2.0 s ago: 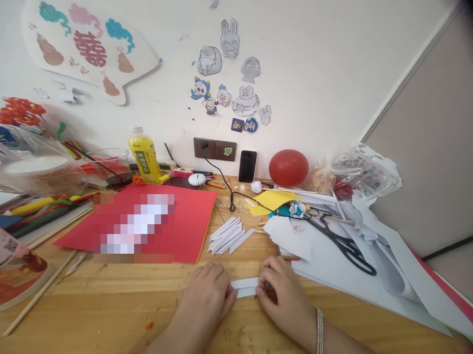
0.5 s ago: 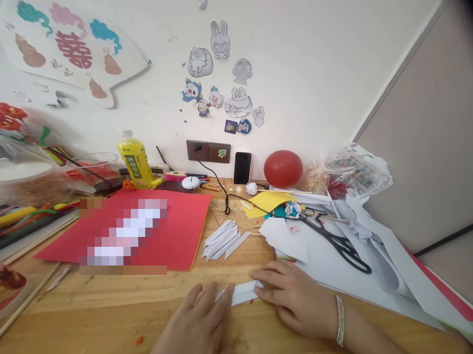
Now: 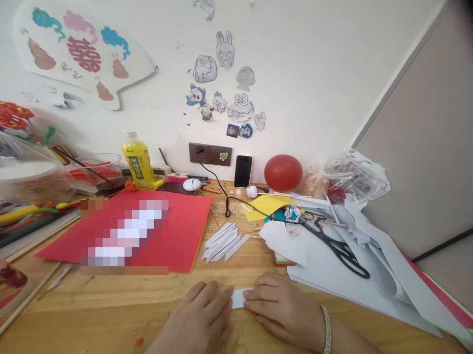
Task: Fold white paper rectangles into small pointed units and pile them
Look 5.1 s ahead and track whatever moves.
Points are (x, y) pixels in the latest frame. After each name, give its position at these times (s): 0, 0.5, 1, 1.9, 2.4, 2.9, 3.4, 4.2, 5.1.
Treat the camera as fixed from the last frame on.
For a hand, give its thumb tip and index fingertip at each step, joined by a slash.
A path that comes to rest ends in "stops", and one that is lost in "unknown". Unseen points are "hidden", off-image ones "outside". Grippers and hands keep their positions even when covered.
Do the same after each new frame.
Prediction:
white paper folded into a pointed unit: (238, 298) (241, 301) (240, 301) (243, 304) (244, 313) (247, 313) (245, 310) (246, 319) (236, 311)
left hand: (227, 323)/(234, 307) (224, 299)/(228, 312) (220, 291)/(220, 301) (223, 302)/(233, 312) (231, 307)/(231, 330) (236, 311)/(234, 336) (236, 311)/(231, 339) (238, 315)/(232, 341) (228, 311)/(222, 325)
right hand: (255, 310)/(240, 311) (259, 297)/(255, 305) (260, 293)/(259, 297) (245, 310)/(250, 301) (252, 317)/(252, 317) (248, 315)/(246, 318) (252, 311)/(242, 308) (249, 330)/(241, 332) (257, 303)/(254, 317)

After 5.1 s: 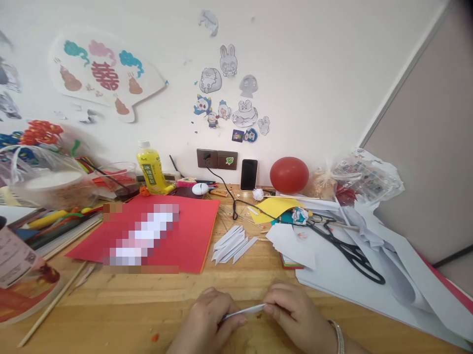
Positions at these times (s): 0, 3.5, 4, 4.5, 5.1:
white paper folded into a pointed unit: (245, 312) hidden (250, 285) (241, 268) (231, 250)
right hand: (265, 305)/(262, 319) (247, 321)/(261, 323) (271, 284)/(268, 296) (275, 273)/(266, 270) (293, 257)/(284, 254)

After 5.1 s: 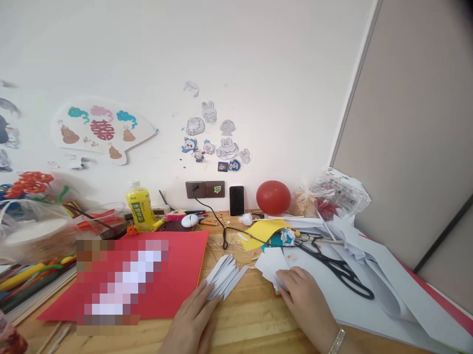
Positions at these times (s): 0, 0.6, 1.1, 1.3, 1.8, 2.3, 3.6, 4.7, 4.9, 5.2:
white paper rectangle: (276, 269) (241, 347) (246, 336) (249, 329) stops
right hand: (286, 283)/(277, 281) (251, 349)/outside (257, 331)/(245, 333) (259, 327)/(252, 323) (262, 329)/(252, 324) (263, 323)/(253, 324) (258, 324)/(251, 324) stops

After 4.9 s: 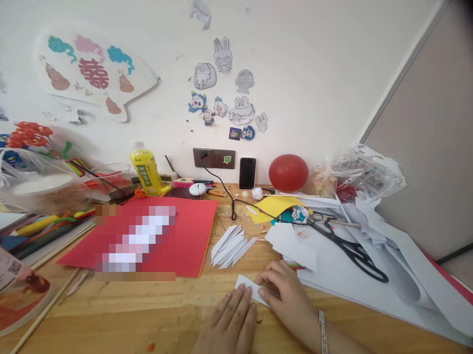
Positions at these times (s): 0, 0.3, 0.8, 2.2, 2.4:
white paper rectangle: (253, 290) (253, 291) (256, 290) (252, 303) (249, 304)
left hand: (238, 322)/(254, 306) (239, 323)/(255, 306) (239, 325)/(255, 305) (233, 310)/(244, 297) (229, 312)/(241, 299)
right hand: (262, 289)/(257, 289) (263, 289)/(257, 289) (263, 299)/(259, 288) (264, 318)/(261, 291) (267, 312)/(262, 289)

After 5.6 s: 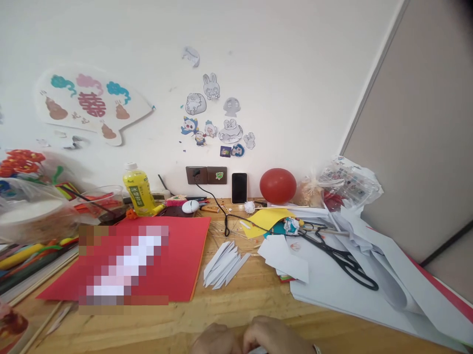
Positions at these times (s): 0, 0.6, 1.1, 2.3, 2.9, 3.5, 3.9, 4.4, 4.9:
white paper rectangle: (257, 350) (248, 332) (241, 318) (243, 328) (241, 330) (239, 323) (239, 320) stops
right hand: outside (256, 322)/(252, 328) (259, 306)/(271, 320) outside/(241, 323) outside/(241, 333) outside (252, 338)/(256, 346) (253, 337)/(253, 338) (256, 336)/(254, 334)

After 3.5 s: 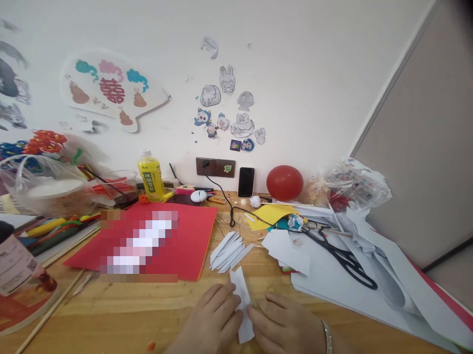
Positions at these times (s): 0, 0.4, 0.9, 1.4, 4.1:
white paper rectangle: (242, 304) (242, 302) (241, 299) (241, 301) (259, 347)
left hand: (238, 317)/(243, 320) (237, 330)/(246, 328) (235, 336)/(256, 329) (235, 341)/(254, 333) outside/(246, 331)
right hand: (257, 334)/(251, 340) (253, 319)/(256, 326) (253, 319)/(254, 319) (256, 318)/(254, 316) (251, 313)/(248, 319)

